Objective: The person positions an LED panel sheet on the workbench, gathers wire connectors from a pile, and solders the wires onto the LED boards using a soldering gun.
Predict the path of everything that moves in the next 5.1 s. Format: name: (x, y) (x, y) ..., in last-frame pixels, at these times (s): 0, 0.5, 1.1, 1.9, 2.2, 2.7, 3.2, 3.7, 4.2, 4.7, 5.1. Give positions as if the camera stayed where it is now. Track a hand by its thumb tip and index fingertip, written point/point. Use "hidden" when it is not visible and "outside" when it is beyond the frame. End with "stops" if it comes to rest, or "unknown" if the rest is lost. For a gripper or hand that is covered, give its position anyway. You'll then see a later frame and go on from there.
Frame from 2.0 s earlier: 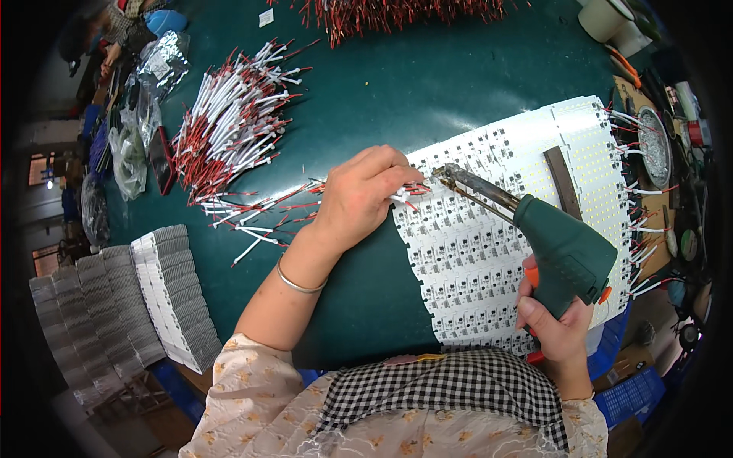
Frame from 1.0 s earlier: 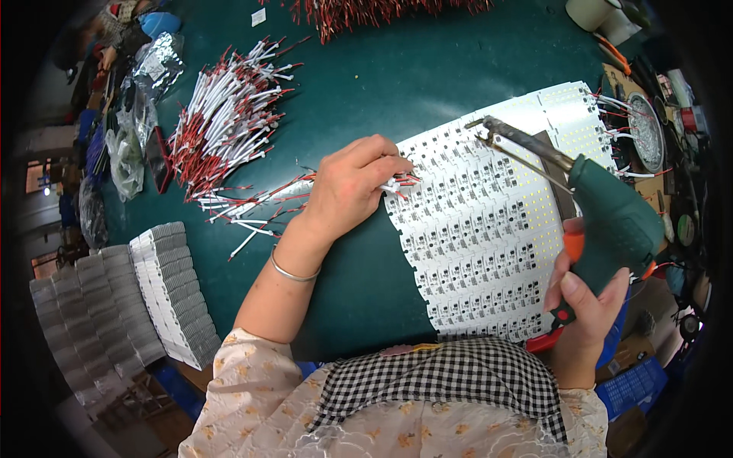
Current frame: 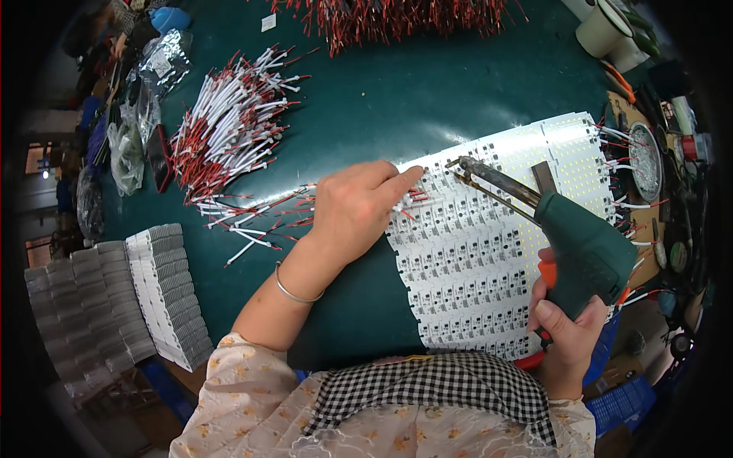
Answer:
green soldering gun: (572, 231) (555, 225) (542, 225) (574, 226) (564, 241) (541, 248) (541, 254) (633, 231) (592, 226) (567, 226) (557, 225)
bunch of red and white wires: (403, 203) (402, 204) (402, 206) (403, 209) (396, 200) (398, 204) (401, 207) (397, 207) (404, 187) (419, 201) (420, 199)
left hand: (384, 189)/(413, 174) (387, 190)/(412, 177) (385, 192)/(412, 180) (380, 194)/(412, 181) (385, 191)/(418, 180) (387, 191)/(418, 184) (394, 193)/(419, 183) (386, 196)/(416, 182) (392, 186)/(413, 171) (404, 186)/(423, 179) (405, 184)/(423, 174)
right hand: (536, 304)/(551, 249) (527, 295)/(540, 244) (512, 292)/(524, 251) (534, 292)/(549, 241) (524, 313)/(537, 261) (510, 310)/(520, 269) (507, 314)/(517, 283) (595, 302)/(610, 243) (557, 300)/(568, 243) (533, 293)/(546, 242) (526, 294)/(538, 246)

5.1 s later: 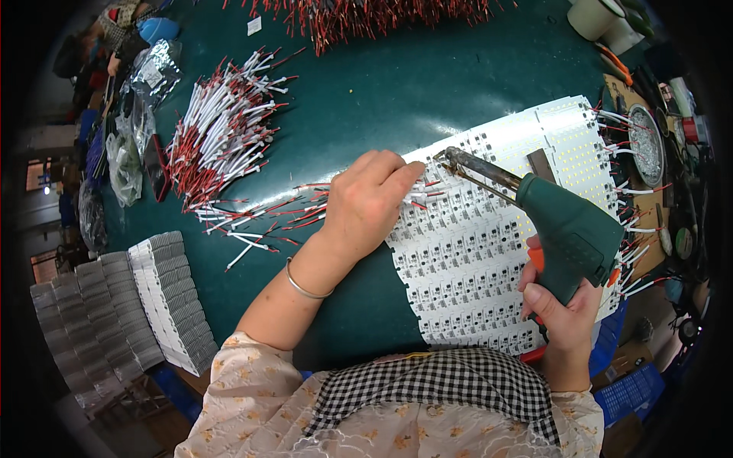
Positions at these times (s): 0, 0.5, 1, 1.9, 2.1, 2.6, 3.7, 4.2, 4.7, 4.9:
green soldering gun: (557, 215) (548, 216) (552, 214) (548, 214) (542, 215) (579, 212) (538, 245) (633, 224) (641, 201) (606, 204)
bunch of red and white wires: (415, 195) (414, 196) (417, 199) (408, 196) (409, 195) (410, 195) (409, 199) (410, 204) (399, 167) (415, 174)
left hand: (398, 179)/(415, 169) (392, 182)/(416, 169) (396, 186)/(419, 171) (400, 179)/(413, 164) (391, 182)/(413, 167) (393, 180)/(414, 165) (398, 181)/(418, 176) (400, 186)/(419, 176) (375, 167)/(405, 117) (398, 174)/(423, 136)
right hand: (526, 288)/(538, 237) (520, 285)/(532, 239) (521, 287)/(532, 242) (519, 284)/(526, 245) (514, 283)/(521, 246) (541, 288)/(555, 233) (509, 302)/(521, 264) (589, 298)/(614, 238) (597, 284)/(607, 219) (569, 284)/(580, 223)

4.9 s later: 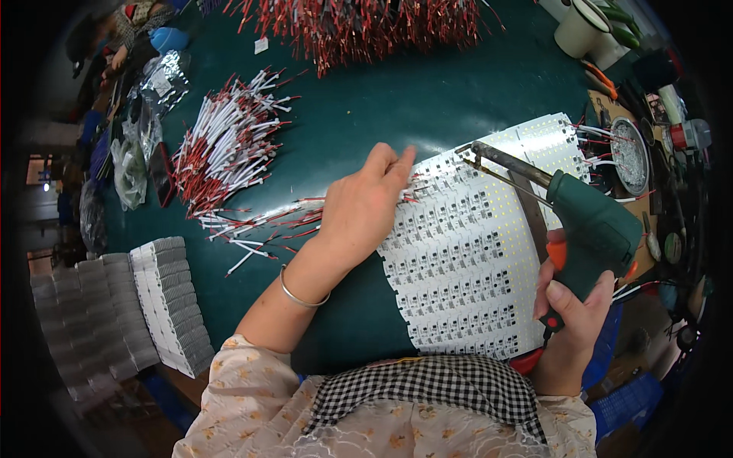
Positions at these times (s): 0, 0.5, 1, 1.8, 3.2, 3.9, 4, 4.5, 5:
green soldering gun: (584, 212) (573, 217) (557, 219) (541, 223) (548, 242) (579, 233) (600, 228) (621, 224) (591, 223)
bunch of red and white wires: (407, 189) (400, 205) (404, 210) (407, 209) (401, 201) (405, 206) (403, 206) (409, 195) (326, 209)
left hand: (391, 189)/(414, 154) (384, 195)/(417, 176) (396, 195)/(420, 179) (398, 197)/(420, 179) (391, 197)/(422, 183) (396, 195)/(424, 184) (393, 195)/(421, 184) (410, 184)/(425, 170) (412, 182)/(431, 164)
right hand: (549, 286)/(560, 231) (538, 292)/(546, 239) (525, 291)/(539, 236) (514, 285)/(522, 246) (516, 304)/(525, 266) (544, 295)/(560, 249) (563, 291)/(579, 241) (580, 297)/(599, 236) (560, 298)/(574, 239)

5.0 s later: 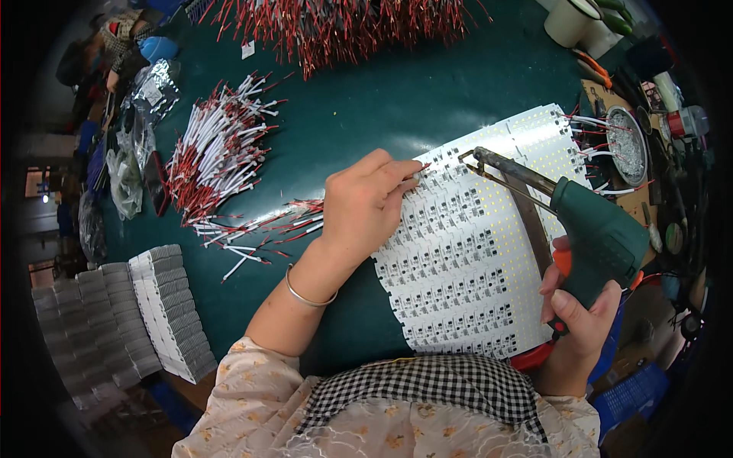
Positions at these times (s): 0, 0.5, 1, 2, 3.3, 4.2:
green soldering gun: (588, 218) (560, 218) (549, 217) (576, 228) (579, 238) (539, 241)
left hand: (401, 182)/(419, 163) (389, 189)/(418, 175) (390, 186)/(419, 174) (393, 178)/(418, 171) (396, 188)/(423, 179) (400, 186)/(422, 177)
right hand: (557, 296)/(571, 234) (534, 292)/(546, 236) (521, 286)/(531, 237) (537, 298)/(553, 243) (535, 303)/(557, 250) (513, 298)/(523, 258)

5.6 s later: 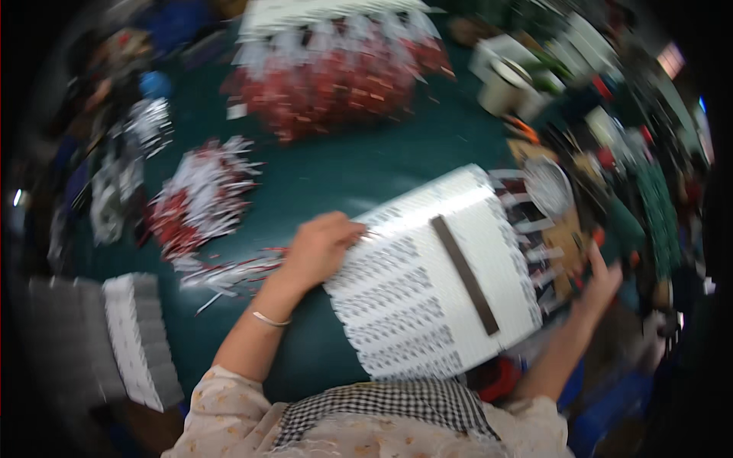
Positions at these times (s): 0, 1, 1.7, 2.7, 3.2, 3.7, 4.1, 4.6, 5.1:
green soldering gun: (613, 218) (510, 250) (498, 250) (479, 257) (471, 265) (493, 257) (494, 272) (472, 279) (512, 264)
bunch of red and white wires: (273, 262) (280, 255) (296, 256) stops
left hand: (352, 242)/(361, 233) (363, 226)/(370, 213) (368, 233)/(380, 223) (364, 234)/(381, 227) unknown
right hand: (594, 243)/(599, 234) (483, 307)/(493, 267) (473, 306)/(481, 267) (457, 310)/(463, 277) (452, 314)/(458, 288) (468, 309)/(481, 271) (467, 325)/(478, 288) (449, 327)/(458, 296) (477, 311)/(493, 278)

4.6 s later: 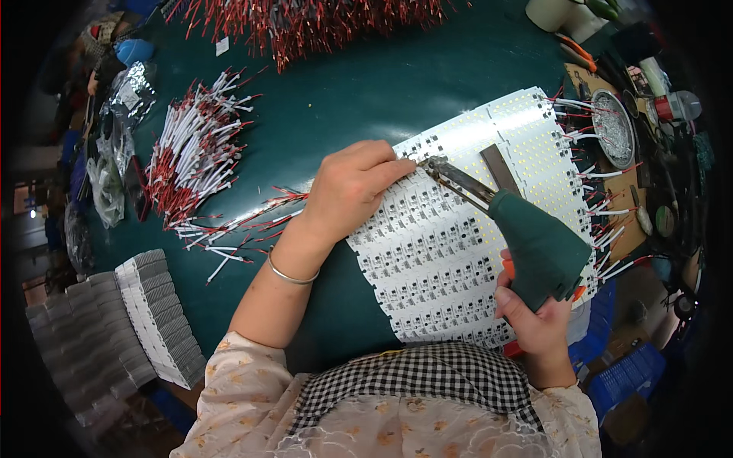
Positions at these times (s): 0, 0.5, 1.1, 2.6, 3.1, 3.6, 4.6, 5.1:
green soldering gun: (528, 234) (581, 223) (606, 209) (612, 217) (609, 210) (611, 208) (616, 222) (609, 200)
bunch of red and white wires: (293, 203) (298, 206) (328, 194) stops
few white wires with red ends: (227, 254) (227, 254) (227, 254) (252, 238) (250, 221) (132, 246) (250, 233) (236, 263)
left hand: (388, 173)/(411, 166) (398, 177)/(412, 167) (193, 232)/(193, 221) (264, 245)/(256, 219) (252, 227)/(246, 216) (118, 251)/(109, 247) (253, 229)/(243, 228) (210, 237)/(200, 228)
right hand: (497, 294)/(509, 254) (538, 287)/(554, 236) (567, 271)/(577, 216) (568, 282)/(580, 225) (566, 274)/(580, 218) (570, 268)/(583, 215) (567, 272)/(578, 230) (559, 261)/(570, 214)

